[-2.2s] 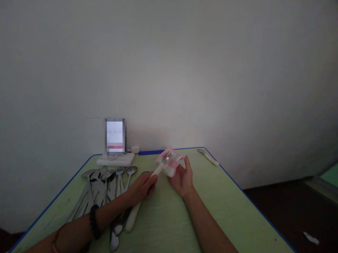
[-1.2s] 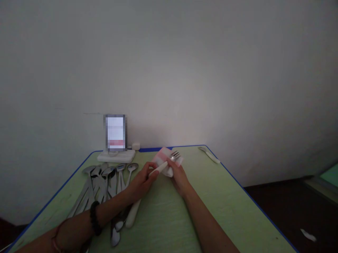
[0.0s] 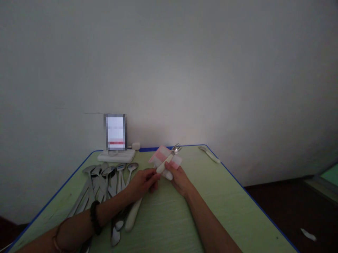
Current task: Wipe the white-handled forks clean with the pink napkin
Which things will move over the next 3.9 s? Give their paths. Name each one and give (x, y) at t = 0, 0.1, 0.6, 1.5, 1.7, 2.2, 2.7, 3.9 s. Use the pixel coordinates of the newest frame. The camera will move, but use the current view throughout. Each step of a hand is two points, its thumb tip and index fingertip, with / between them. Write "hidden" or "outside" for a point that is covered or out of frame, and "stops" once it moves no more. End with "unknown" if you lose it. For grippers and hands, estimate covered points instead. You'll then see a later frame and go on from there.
small white-handled fork: (168, 160) (168, 160) (166, 159) (167, 159) (167, 160) (166, 168) (161, 172) (157, 173)
left hand: (161, 174)/(157, 183) (161, 175)/(157, 184) (160, 173)/(155, 176) (160, 172)/(157, 179) (160, 173)/(156, 179) (159, 176)/(157, 175) (159, 180)/(162, 172) (158, 175)/(161, 176)
right hand: (166, 162)/(162, 159) (165, 162)/(161, 160) (164, 164)/(160, 161) (164, 164)/(162, 161) (166, 161)/(163, 160) (169, 159)/(169, 157) (165, 160)/(165, 158) (165, 161)/(164, 159)

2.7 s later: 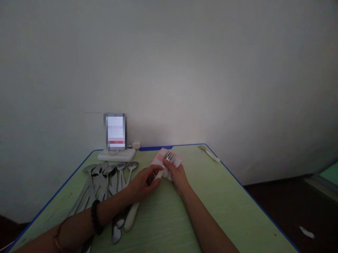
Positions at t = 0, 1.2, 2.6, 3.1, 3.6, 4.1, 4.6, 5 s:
small white-handled fork: (161, 171) (157, 172) (158, 159) (163, 163) (165, 162) (157, 155) (161, 160) (165, 162)
pink and white napkin: (166, 162) (163, 162) (165, 157) (172, 154) (172, 155) (164, 159) (164, 159) (175, 155)
left hand: (159, 179)/(162, 171) (158, 174)/(161, 175) (155, 165)/(155, 161) (157, 166)/(154, 163) (156, 165)/(152, 164) (153, 163)/(151, 160) (157, 167)/(158, 161) (158, 170)/(161, 163)
right hand: (165, 160)/(165, 157) (165, 160)/(164, 159) (174, 153)/(169, 152) (180, 152)/(174, 149) (183, 152)/(176, 149) (174, 152)/(163, 153) (171, 152)/(164, 152) (179, 152)/(177, 154)

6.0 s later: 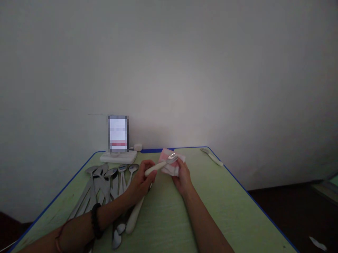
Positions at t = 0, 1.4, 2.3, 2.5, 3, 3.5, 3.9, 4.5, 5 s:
small white-handled fork: hidden (160, 162) (169, 171) (169, 171) (170, 167) (168, 161) (167, 165) (166, 167) (169, 168)
right hand: (176, 156)/(174, 154) (176, 156)/(172, 154) (169, 162)/(167, 161) (169, 161)/(167, 162) (174, 161)/(176, 159) (181, 156)/(178, 154) (172, 159)/(170, 157) (174, 156)/(174, 157) (180, 154)/(176, 154)

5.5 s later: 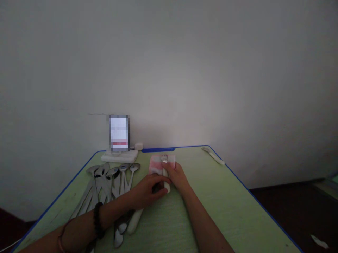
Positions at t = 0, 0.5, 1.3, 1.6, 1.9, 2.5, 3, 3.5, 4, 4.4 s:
small white-handled fork: (165, 173) (171, 167) (171, 168) (171, 165) (169, 166) (170, 171) (164, 173) (161, 168) stops
pink and white napkin: (161, 165) (171, 160) (169, 161) (173, 161) (172, 161) (176, 159) (171, 160) (176, 156) (166, 161) (166, 160)
left hand: (166, 190)/(171, 184) (167, 189)/(169, 192) (165, 189)/(168, 193) (163, 186)/(166, 187) (164, 183)/(160, 176) (165, 183)/(168, 180) (162, 183)/(166, 184) (160, 177)/(162, 179) stops
right hand: (163, 163)/(163, 166) (173, 156)/(173, 156) (173, 157)/(171, 156) (174, 155)/(173, 154) (172, 157)/(171, 155) (183, 153)/(180, 154) (173, 156)/(170, 160) (185, 153)/(176, 151) (171, 163)/(170, 159) (171, 166)/(171, 163)

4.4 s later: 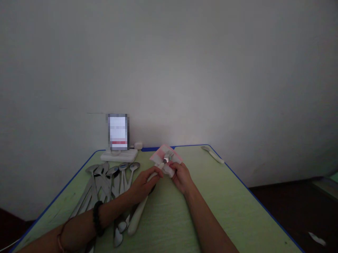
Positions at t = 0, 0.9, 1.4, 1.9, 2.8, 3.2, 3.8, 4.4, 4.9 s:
pink and white napkin: (166, 159) (167, 159) (172, 159) (168, 163) (167, 165) (170, 166) (165, 158) (167, 156) (163, 156)
left hand: (159, 176)/(161, 178) (159, 173)/(160, 175) (159, 176)/(162, 179) (158, 179)/(162, 182) (158, 182)/(162, 185) (159, 184)/(164, 189) (160, 176)/(162, 182) (159, 172)/(161, 174) (161, 179)/(163, 177)
right hand: (170, 165)/(170, 161) (173, 163)/(171, 156) (184, 153)/(176, 153) (171, 158)/(169, 159) (167, 160)/(167, 161) (171, 156)/(170, 161) (164, 159)/(162, 159) (167, 161)/(165, 154) (175, 154)/(167, 151)

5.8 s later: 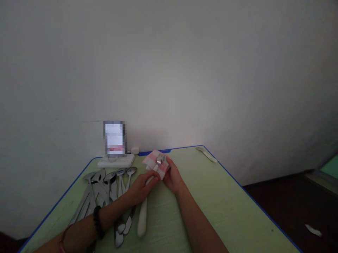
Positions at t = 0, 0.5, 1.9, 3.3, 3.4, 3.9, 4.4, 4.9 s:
small white-handled fork: (155, 169) (156, 171) (157, 163) (161, 161) (161, 160) (161, 160) (162, 160) (160, 162)
pink and white napkin: (157, 163) (159, 165) (164, 161) (158, 164) stops
left hand: (157, 177)/(159, 181) (157, 179)/(160, 183) (153, 170)/(154, 163) (154, 170)/(150, 166) (154, 171)/(149, 169) (154, 173)/(147, 176) (156, 171)/(151, 170) (155, 173)/(151, 181)
right hand: (166, 156)/(160, 156) (169, 156)/(161, 157) (166, 159)/(166, 156) (159, 163)/(159, 160) stops

